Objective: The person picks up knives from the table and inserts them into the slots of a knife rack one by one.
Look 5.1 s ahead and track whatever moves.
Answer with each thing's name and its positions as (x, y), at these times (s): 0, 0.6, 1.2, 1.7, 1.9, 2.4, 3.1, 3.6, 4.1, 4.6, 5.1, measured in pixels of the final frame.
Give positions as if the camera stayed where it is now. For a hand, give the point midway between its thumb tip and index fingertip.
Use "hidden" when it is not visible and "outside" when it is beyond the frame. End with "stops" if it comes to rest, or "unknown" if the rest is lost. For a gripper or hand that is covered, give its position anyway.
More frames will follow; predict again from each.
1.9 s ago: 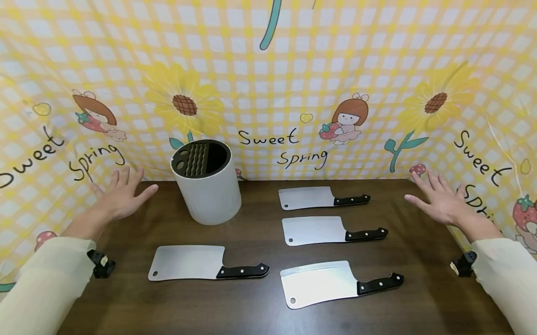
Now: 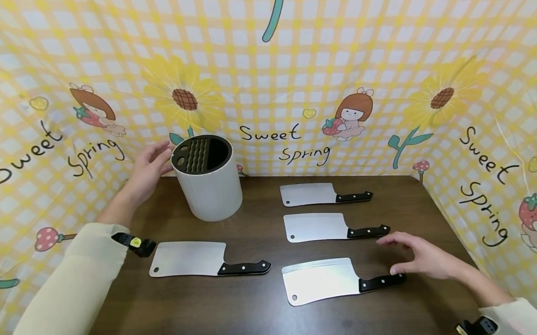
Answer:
steel cleaver with black handle: (341, 279) (341, 279) (342, 279) (343, 276) (343, 274) (346, 270) (357, 251) (363, 240) (367, 224) (356, 197) (334, 178)
left hand: (164, 145) (168, 150) (168, 150) (169, 150) (169, 150) (169, 150) (170, 150) (169, 150) (162, 139) (178, 120) (245, 130)
right hand: (372, 255) (361, 275) (364, 282) (368, 279) (369, 277) (377, 269) (394, 222) (392, 202) (387, 176) (369, 149) (338, 132)

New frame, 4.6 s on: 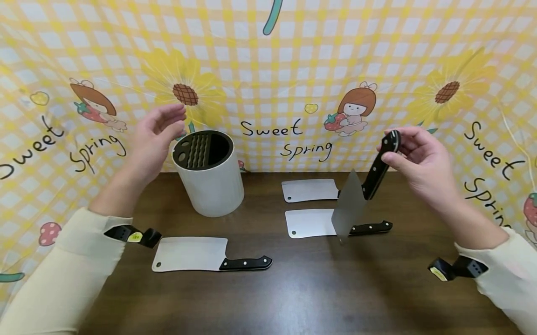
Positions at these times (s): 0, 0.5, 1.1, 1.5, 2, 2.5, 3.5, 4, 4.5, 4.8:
steel cleaver with black handle: (358, 194) (336, 175) (316, 168) (308, 168) (303, 169) (288, 168) (249, 132) (209, 103) (183, 90) (175, 89)
left hand: (178, 116) (246, 126) (295, 143) (299, 148) (296, 148) (281, 142) (236, 102) (184, 67) (155, 53) (145, 51)
right hand: (372, 146) (340, 128) (313, 116) (304, 116) (298, 118) (308, 124) (350, 193) (364, 218) (366, 230) (364, 228)

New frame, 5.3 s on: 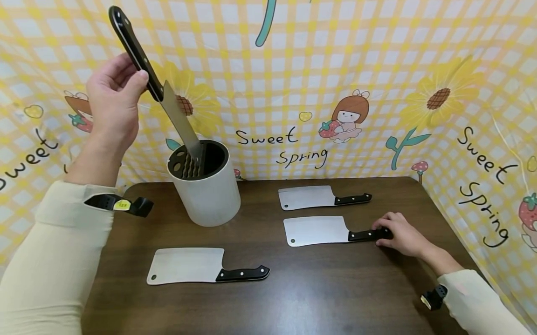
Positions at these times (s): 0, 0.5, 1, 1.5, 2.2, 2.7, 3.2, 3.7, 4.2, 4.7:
steel cleaver with black handle: (169, 99) (176, 110) (189, 131) (194, 142) (198, 149) (199, 151) (197, 145) stops
steel cleaver with black handle: (336, 231) (338, 231) (346, 226) (352, 217) (359, 209) (367, 200) (371, 187) (367, 176) (346, 168) (326, 168)
left hand: (139, 65) (150, 78) (175, 105) (187, 122) (189, 132) (189, 136) (181, 132) (185, 125) (225, 128) (266, 135)
right hand: (363, 235) (366, 236) (374, 230) (382, 214) (383, 190) (389, 176) (387, 161) (379, 146) (356, 135) (331, 135)

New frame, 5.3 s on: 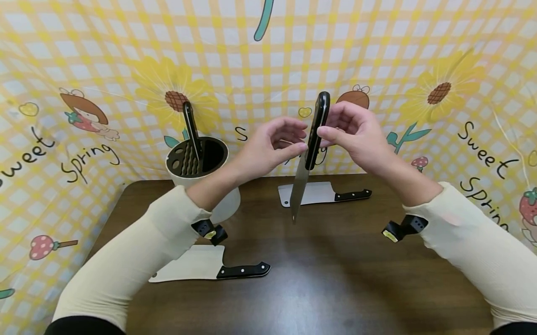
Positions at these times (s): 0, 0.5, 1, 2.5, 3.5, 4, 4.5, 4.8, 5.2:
steel cleaver with black handle: (307, 162) (302, 166) (294, 169) (226, 158) (172, 126) (148, 103) (152, 102) (157, 102) (162, 102)
left hand: (297, 138) (300, 145) (291, 145) (212, 128) (144, 87) (116, 65) (121, 67) (130, 68) (137, 68)
right hand: (310, 127) (302, 131) (315, 116) (336, 178) (341, 199) (341, 201) (342, 202) (343, 204) (349, 202)

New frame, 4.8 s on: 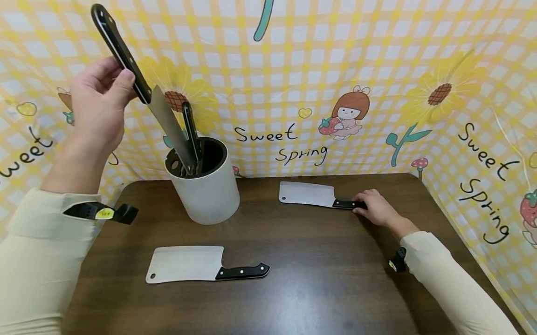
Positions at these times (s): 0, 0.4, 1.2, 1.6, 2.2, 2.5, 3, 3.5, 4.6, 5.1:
steel cleaver with black handle: (156, 102) (161, 103) (172, 123) (179, 135) (182, 143) (184, 147) (187, 149) stops
steel cleaver with black handle: (325, 195) (327, 195) (337, 186) (342, 182) (349, 181) (352, 179) (354, 178) (353, 175) (344, 172) (328, 173)
left hand: (128, 68) (135, 68) (155, 94) (166, 108) (173, 123) (175, 132) (180, 143) (180, 144) (204, 127) (244, 135)
right hand: (343, 205) (349, 203) (360, 179) (366, 169) (369, 158) (372, 154) (372, 150) (372, 146) (349, 140) (333, 139)

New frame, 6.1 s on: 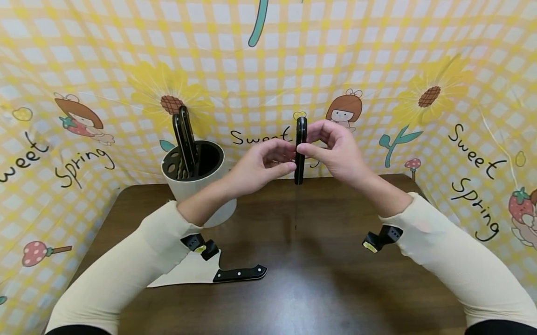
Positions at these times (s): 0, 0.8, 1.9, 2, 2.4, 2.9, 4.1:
steel cleaver with black handle: (298, 178) (288, 183) (245, 179) (238, 178) (209, 176) (176, 164) (130, 113)
left hand: (286, 158) (283, 162) (238, 155) (230, 154) (195, 146) (154, 132) (98, 79)
right hand: (292, 142) (287, 145) (284, 178) (282, 184) (276, 203) (261, 228) (240, 276)

